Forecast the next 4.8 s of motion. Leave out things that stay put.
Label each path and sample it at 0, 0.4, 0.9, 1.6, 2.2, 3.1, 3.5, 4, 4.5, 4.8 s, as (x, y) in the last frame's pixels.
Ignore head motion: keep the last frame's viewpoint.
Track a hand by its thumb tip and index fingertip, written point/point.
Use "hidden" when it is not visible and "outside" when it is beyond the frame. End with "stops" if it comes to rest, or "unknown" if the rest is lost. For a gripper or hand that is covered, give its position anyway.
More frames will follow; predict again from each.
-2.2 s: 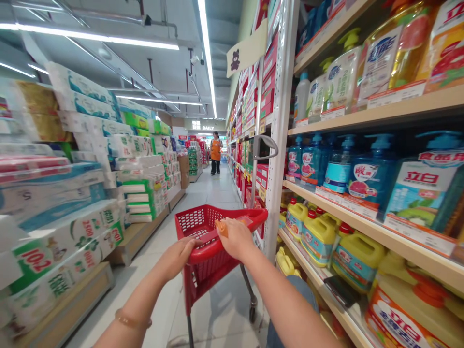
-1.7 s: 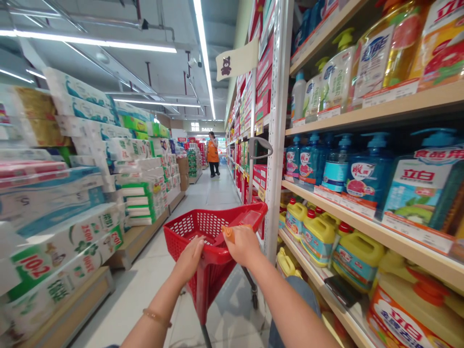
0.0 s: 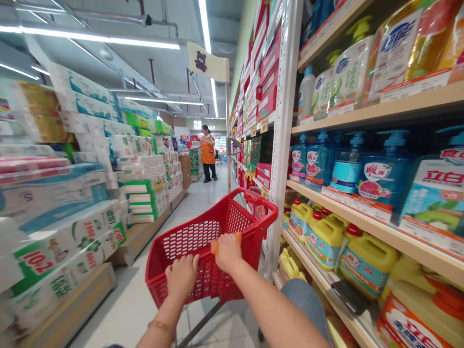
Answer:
small red shopping cart with flag: (209, 251) (214, 248) (214, 246) (211, 246) (217, 243) (212, 246) (209, 246) (200, 248) (195, 253) (197, 257)
orange cloth: (224, 244) (223, 242) (214, 258) (217, 261) (233, 268) (244, 265) (249, 262) (247, 262) (248, 255) (232, 254)
left hand: (197, 257)/(192, 263) (186, 271)/(180, 282) (193, 283)/(191, 295) (202, 291)/(197, 292) (211, 283)/(206, 288) (230, 288)/(222, 284) (224, 274)/(218, 271) (219, 262)/(211, 260) (208, 256)/(200, 257) (208, 257)/(202, 257)
right hand: (220, 248)/(221, 244) (217, 250)/(217, 244) (207, 265)/(207, 254) (214, 266)/(216, 263) (227, 279)/(227, 272) (242, 266)/(240, 264) (245, 263)/(244, 263) (244, 266)/(242, 261) (246, 258)/(245, 249) (225, 255)/(226, 246)

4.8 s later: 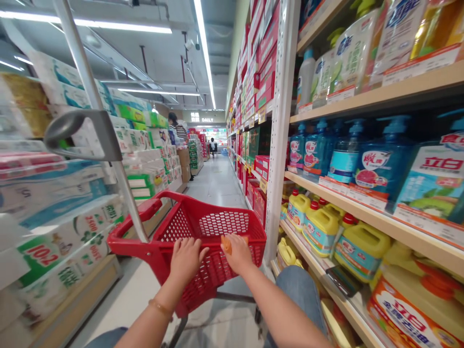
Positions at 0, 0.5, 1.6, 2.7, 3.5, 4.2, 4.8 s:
small red shopping cart with flag: (196, 246) (204, 248) (214, 244) (202, 235) (206, 236) (208, 244) (213, 243)
orange cloth: (230, 244) (219, 240) (216, 237) (215, 241) (227, 227) (214, 223) (230, 215)
left hand: (206, 247)/(201, 247) (207, 243)/(201, 246) (176, 237)/(169, 251) (212, 240)/(213, 244) (193, 227)/(194, 228) (200, 227)/(199, 234) (194, 232)/(200, 229)
right hand: (223, 245)/(224, 236) (216, 240)/(214, 233) (212, 239)/(210, 229) (209, 247)/(207, 230) (224, 234)/(224, 218) (210, 227)/(208, 219) (224, 219)/(226, 212)

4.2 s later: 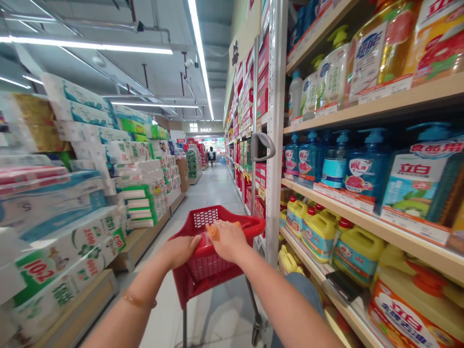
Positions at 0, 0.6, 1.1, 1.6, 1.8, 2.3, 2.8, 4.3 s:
small red shopping cart with flag: (210, 251) (215, 251) (216, 249) (210, 252) (208, 249) (203, 256) (201, 255) (216, 249)
orange cloth: (216, 231) (231, 223) (229, 227) (228, 236) (216, 251) (220, 251) (231, 235) (221, 247)
left hand: (203, 235)/(202, 242) (197, 239)/(203, 237) (204, 238)/(212, 238) unknown
right hand: (213, 234)/(211, 227) (225, 227)/(227, 220) (224, 231)/(224, 222) (223, 241)/(227, 239) (216, 255)/(217, 248) (222, 255)/(222, 242) (231, 240)/(232, 236) (215, 251)/(217, 252)

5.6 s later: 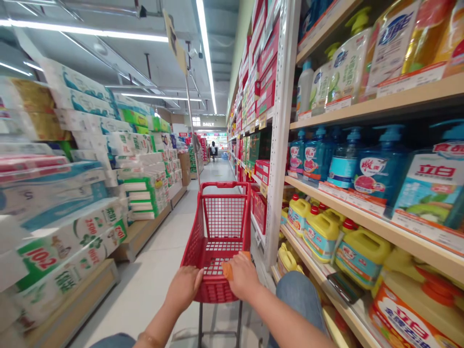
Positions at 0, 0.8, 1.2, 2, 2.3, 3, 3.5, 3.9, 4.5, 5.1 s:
small red shopping cart with flag: (219, 242) (214, 241) (210, 241) (208, 241) (205, 241) (198, 246) (197, 247) (204, 250) (216, 249) (216, 246)
orange cloth: (231, 267) (237, 263) (233, 270) (246, 262) (247, 264) (244, 249) (237, 244) (231, 240) (223, 238) (210, 241)
left hand: (205, 268)/(201, 281) (219, 267)/(221, 269) (217, 268)/(222, 262) (222, 258)/(219, 254) (216, 252)/(213, 250) (204, 245)/(196, 246) (193, 244)/(185, 245) (199, 244)/(191, 248) (172, 239)/(168, 236) (183, 240)/(181, 251)
right hand: (229, 275)/(227, 267) (236, 266)/(233, 263) (233, 274)/(228, 266) (245, 267)/(241, 257) (246, 266)/(243, 261) (244, 254)/(241, 248) (234, 246)/(232, 240) (226, 239)/(225, 240) (217, 237)/(215, 239) (207, 236)/(203, 234)

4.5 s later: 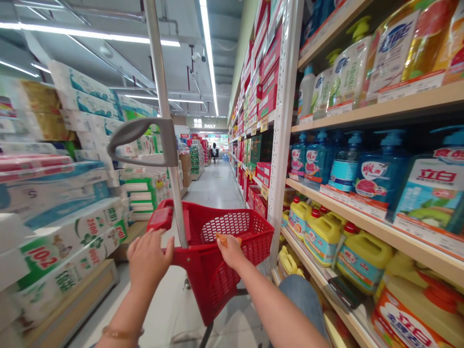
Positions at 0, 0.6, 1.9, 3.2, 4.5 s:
small red shopping cart with flag: (218, 251) (218, 249) (215, 235) (216, 245) (210, 244)
orange cloth: (225, 241) (212, 243) (207, 239) (230, 223) (233, 219)
left hand: (174, 240)/(170, 237) (185, 242)/(183, 253) (200, 223)/(201, 225) (199, 232)/(194, 239) (206, 233)/(214, 235)
right hand: (219, 240)/(216, 241) (209, 238)/(205, 236) (206, 245)/(205, 229) (225, 226)/(225, 220) (229, 222)/(229, 216)

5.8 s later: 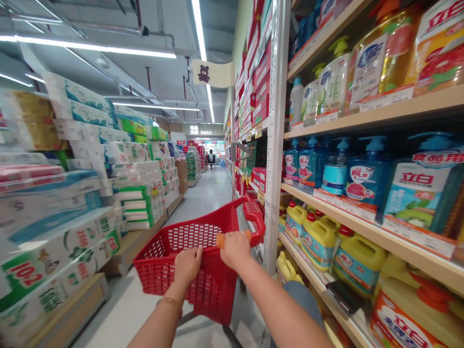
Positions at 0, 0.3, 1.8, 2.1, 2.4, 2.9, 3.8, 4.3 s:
small red shopping cart with flag: (197, 259) (201, 260) (215, 254) (212, 251) (211, 251) (211, 252) (214, 252) (215, 251)
orange cloth: (226, 240) (214, 252) (215, 256) (214, 258) (203, 278) (215, 280) (226, 287) (242, 267)
left hand: (202, 247)/(201, 253) (204, 251)/(203, 258) (183, 282)/(183, 286) (189, 286)/(186, 293) (193, 285)/(192, 295) (201, 283)/(198, 297) (212, 287)/(208, 300) (220, 287)/(216, 291)
right hand: (224, 245)/(226, 241) (216, 255)/(217, 248) (210, 264)/(209, 251) (209, 267)/(208, 256) (200, 283)/(196, 272) (213, 287)/(211, 282) (224, 295)/(220, 277) (241, 272)/(237, 266)

